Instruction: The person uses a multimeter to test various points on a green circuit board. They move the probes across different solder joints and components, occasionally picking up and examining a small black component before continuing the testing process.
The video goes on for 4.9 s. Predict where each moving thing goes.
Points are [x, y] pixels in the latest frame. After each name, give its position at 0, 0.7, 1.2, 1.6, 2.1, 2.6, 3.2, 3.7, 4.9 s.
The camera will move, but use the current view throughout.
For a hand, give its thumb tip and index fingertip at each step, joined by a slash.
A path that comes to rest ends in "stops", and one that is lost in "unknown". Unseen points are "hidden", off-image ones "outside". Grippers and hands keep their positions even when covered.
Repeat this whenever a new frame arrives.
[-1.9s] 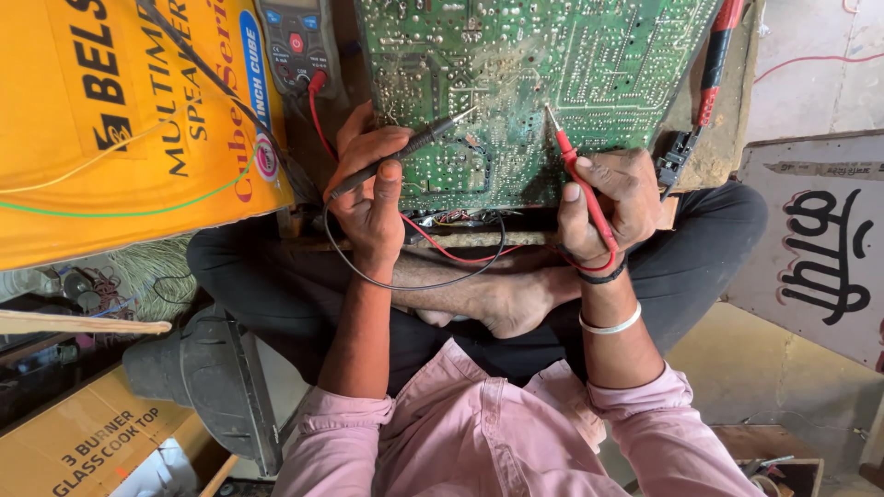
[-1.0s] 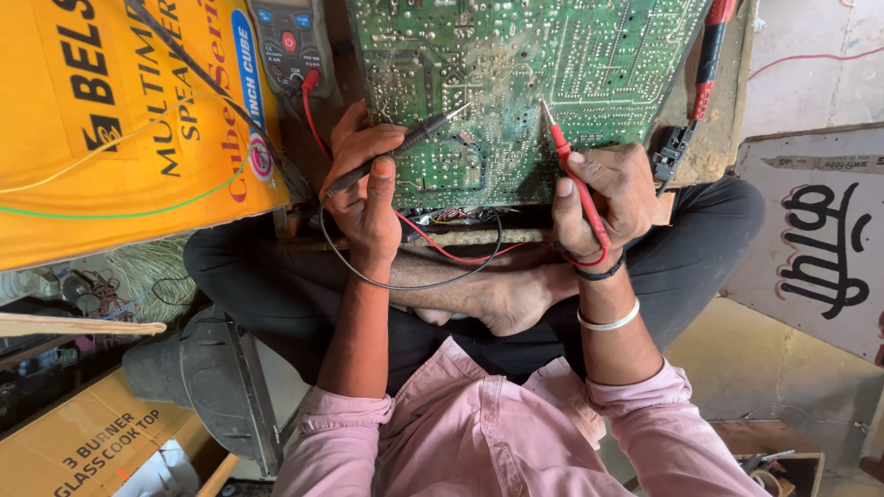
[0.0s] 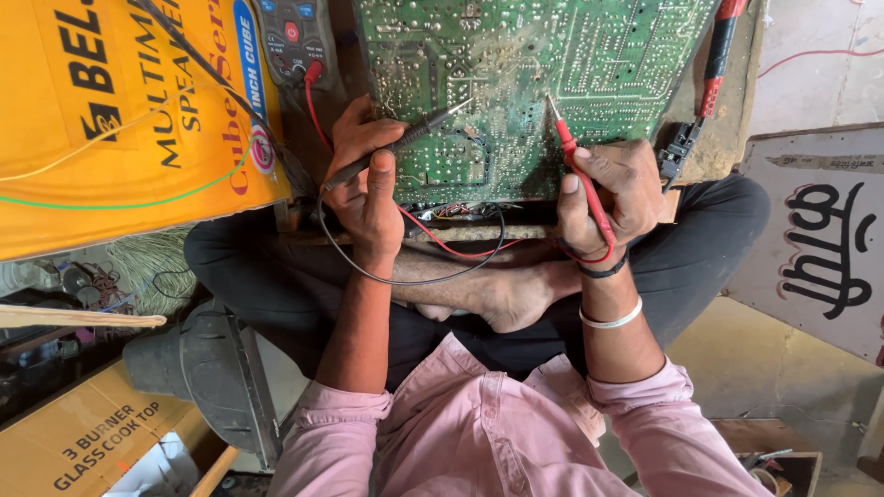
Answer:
red multimeter probe: [572, 150] [573, 166] [570, 160] [571, 161] [553, 174] [508, 173] [506, 166] [503, 165] [522, 156]
right hand: [568, 166]/[581, 154] [576, 183]/[587, 168] [572, 178]/[583, 163] [575, 181]/[586, 166] [558, 189]/[564, 175] [519, 197]/[516, 175] [520, 190]/[512, 169] [515, 192]/[509, 170] [531, 185]/[540, 169]

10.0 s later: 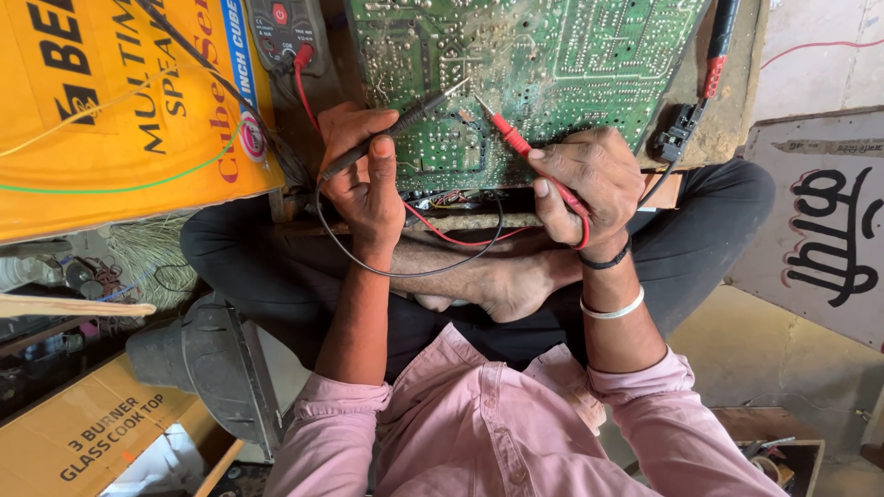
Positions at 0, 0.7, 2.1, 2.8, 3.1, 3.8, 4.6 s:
red multimeter probe: [518, 142] [570, 136] [567, 134] [568, 130] [568, 131] [566, 129] [543, 173]
right hand: [536, 174]/[538, 154] [583, 188]/[593, 133] [550, 139]/[565, 114] [549, 136]/[565, 112] [550, 136]/[567, 112] [549, 138]/[565, 111] [543, 178]/[549, 162]

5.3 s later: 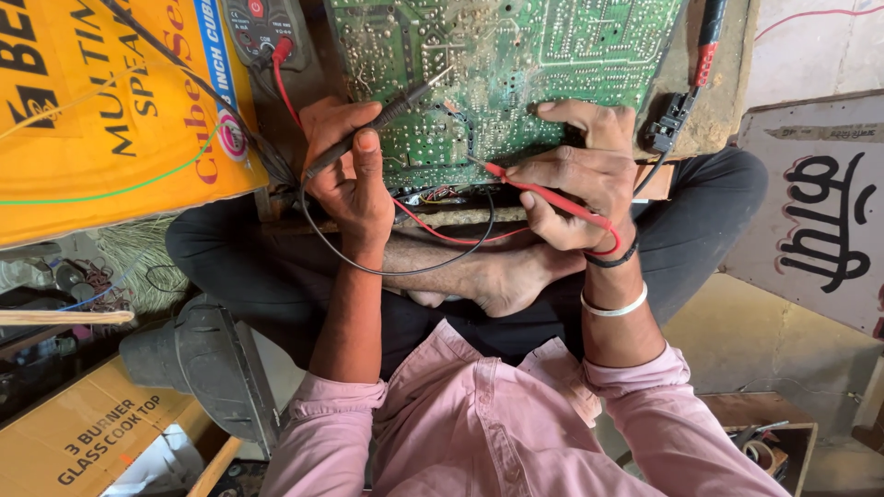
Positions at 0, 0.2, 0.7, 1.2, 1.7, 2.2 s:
red multimeter probe: [511, 178] [507, 177] [511, 173] [514, 170] [516, 166] [503, 151]
right hand: [521, 197]/[516, 169] [520, 197]/[508, 170] [526, 188]/[516, 168] [525, 182]/[517, 162] [524, 178]/[519, 160] [512, 181]/[511, 147]

